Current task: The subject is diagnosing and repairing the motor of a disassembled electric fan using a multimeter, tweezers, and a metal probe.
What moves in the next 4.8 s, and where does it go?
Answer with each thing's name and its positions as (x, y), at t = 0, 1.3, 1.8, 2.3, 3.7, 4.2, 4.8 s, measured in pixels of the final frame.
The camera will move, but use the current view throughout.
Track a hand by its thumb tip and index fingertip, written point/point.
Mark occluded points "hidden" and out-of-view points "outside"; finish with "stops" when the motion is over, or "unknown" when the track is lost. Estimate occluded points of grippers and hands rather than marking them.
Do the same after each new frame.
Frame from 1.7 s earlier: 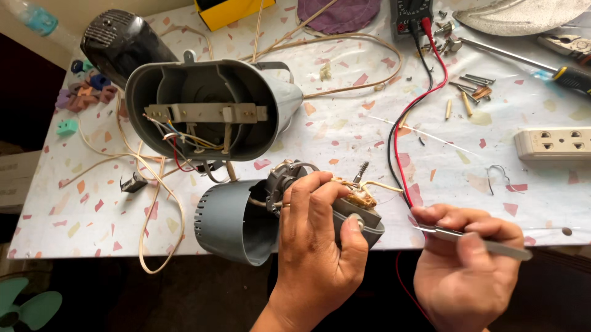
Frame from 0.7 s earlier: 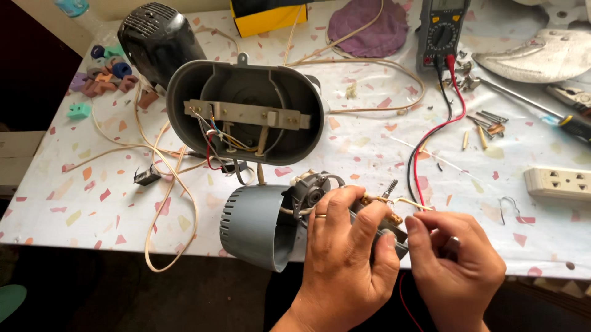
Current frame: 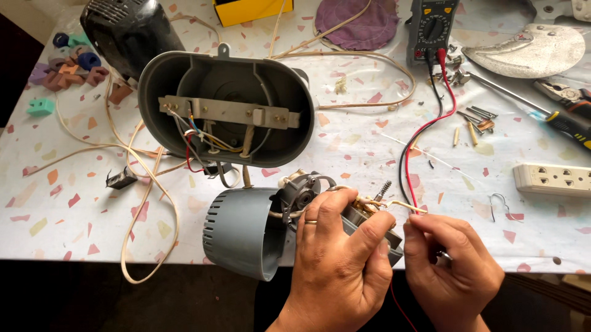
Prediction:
metal tweezers: (441, 255) (441, 264) (435, 260) (432, 270) hidden (433, 273) (441, 273)
fan motor with copper windings in grey casing: (371, 229) (386, 220) (393, 222) (395, 225) (379, 225) (390, 226) (393, 233)
left hand: (383, 245)/(390, 217) (369, 236)/(392, 225) (386, 248)/(391, 227) (390, 247)/(397, 228) (381, 245)/(396, 228) (387, 251)/(388, 230) (383, 259)/(361, 232)
right hand: (411, 223)/(418, 220) (410, 242)/(417, 235) (412, 236)/(414, 232) (410, 241)/(412, 233) (416, 235)/(418, 231) (416, 238)/(416, 233) (404, 245)/(412, 241)

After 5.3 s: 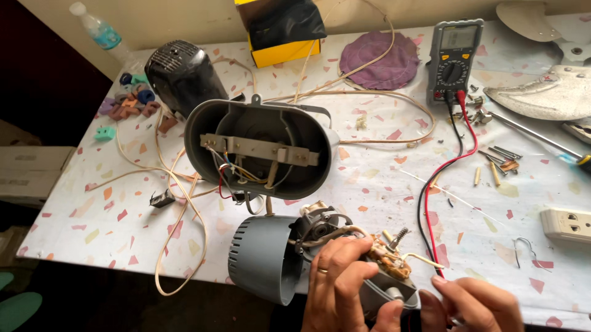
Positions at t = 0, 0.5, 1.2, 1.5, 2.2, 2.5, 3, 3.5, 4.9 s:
metal tweezers: (452, 319) (452, 301) (447, 297) (448, 300) (448, 295) (450, 295) (450, 291) (453, 291) hidden
fan motor with copper windings in grey casing: (388, 277) (375, 279) (379, 281) (374, 281) (378, 280) (385, 280) (384, 279) (384, 281) (375, 287)
left hand: (394, 300)/(372, 269) (387, 307)/(367, 271) (390, 314)/(373, 278) (385, 312)/(374, 277) (391, 313)/(377, 275) (396, 313)/(378, 276) (397, 314)/(382, 276) (397, 314)/(381, 277) (391, 325)/(371, 285)
right hand: (425, 288)/(438, 281) (419, 285)/(427, 271) (420, 279)/(424, 273) (421, 280)/(426, 274) (424, 276)/(427, 276) (425, 276)/(426, 276) (428, 275)/(428, 277) (433, 277)/(433, 279) (419, 291)/(412, 289)

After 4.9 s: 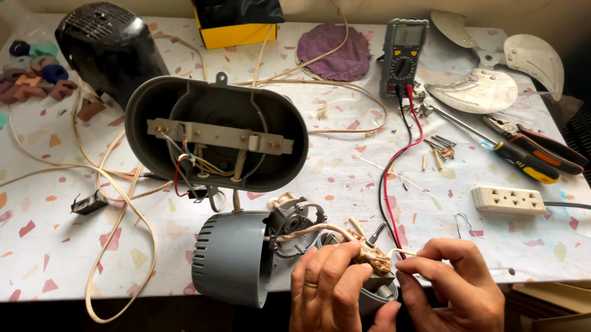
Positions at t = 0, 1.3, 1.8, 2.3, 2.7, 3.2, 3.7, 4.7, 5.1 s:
metal tweezers: hidden hidden (430, 293) (427, 282) (424, 272) (419, 257) (402, 250) (401, 243) (427, 234)
fan motor with copper windings in grey casing: (372, 269) (377, 271) (367, 260) (374, 239) (377, 248) (370, 258) (365, 261) (368, 256) (372, 259)
left hand: (395, 305)/(366, 268) (387, 304)/(368, 251) (390, 287)/(365, 240) (404, 270)/(353, 229) (369, 262)/(356, 237) (361, 270)/(352, 235) (359, 269)/(358, 234) (364, 251)/(370, 234) (362, 256)/(363, 242)
right hand: (402, 268)/(397, 267) (423, 274)/(423, 253) (400, 277)/(390, 247) (409, 252)/(404, 219) (412, 258)/(407, 236) (397, 249)/(388, 239) (385, 244)/(379, 239) (383, 238)/(380, 238) (398, 238)/(395, 235)

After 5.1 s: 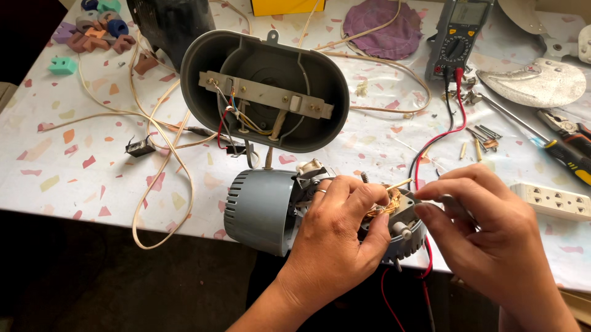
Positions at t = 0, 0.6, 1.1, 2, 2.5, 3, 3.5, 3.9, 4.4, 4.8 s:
metal tweezers: (452, 205) (417, 208) (413, 205) (530, 215) (445, 221) (438, 219) (437, 217) (443, 219) stops
fan motor with copper windings in grey casing: (392, 219) (383, 217) (386, 214) (395, 214) (400, 216) (400, 216) (401, 216) (406, 217) stops
left hand: (383, 216)/(386, 202) (381, 217)/(381, 204) (381, 211)/(384, 205) (377, 203)/(382, 201) (380, 201)/(383, 202) (384, 204)/(386, 204) (386, 203)/(388, 204) stops
right hand: (421, 206)/(419, 202) (397, 204)/(390, 200) (395, 203)/(391, 201) (557, 218)/(522, 203) (444, 237)/(458, 214) (414, 211)/(410, 206) (408, 209)/(404, 206) (412, 207)/(409, 204) (412, 209)/(409, 206) (416, 208)/(414, 200)

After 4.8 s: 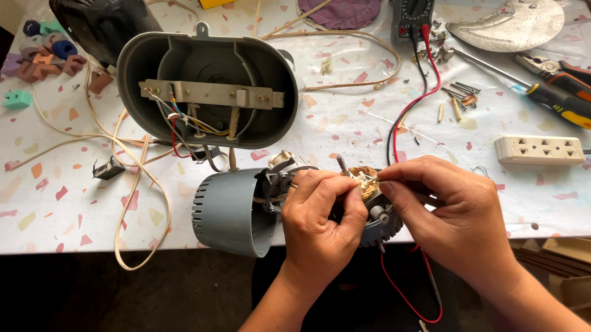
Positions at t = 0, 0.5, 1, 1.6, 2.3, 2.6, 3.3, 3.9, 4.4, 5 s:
metal tweezers: (416, 195) (413, 194) (410, 182) (430, 153) (406, 163) (402, 168) (403, 163) (408, 168) stops
right hand: (385, 187)/(381, 179) (382, 188)/(381, 184) (401, 187)/(395, 171) (416, 161)/(411, 149) (403, 167)/(390, 164) (400, 169)/(385, 172) (399, 164)/(390, 165) (400, 171)/(387, 172) stops

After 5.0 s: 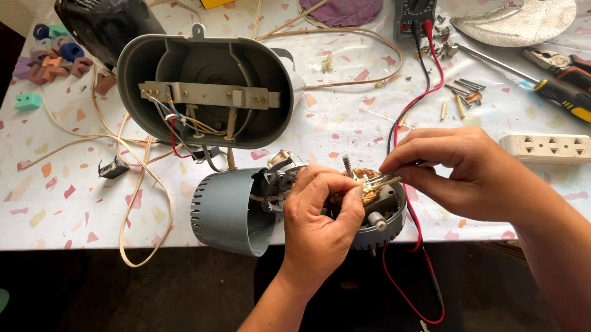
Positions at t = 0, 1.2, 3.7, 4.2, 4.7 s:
metal tweezers: (404, 169) (414, 150) hidden hidden (441, 157)
right hand: (396, 172)/(384, 174) (411, 155)/(398, 149) outside outside (345, 48)/(343, 37)

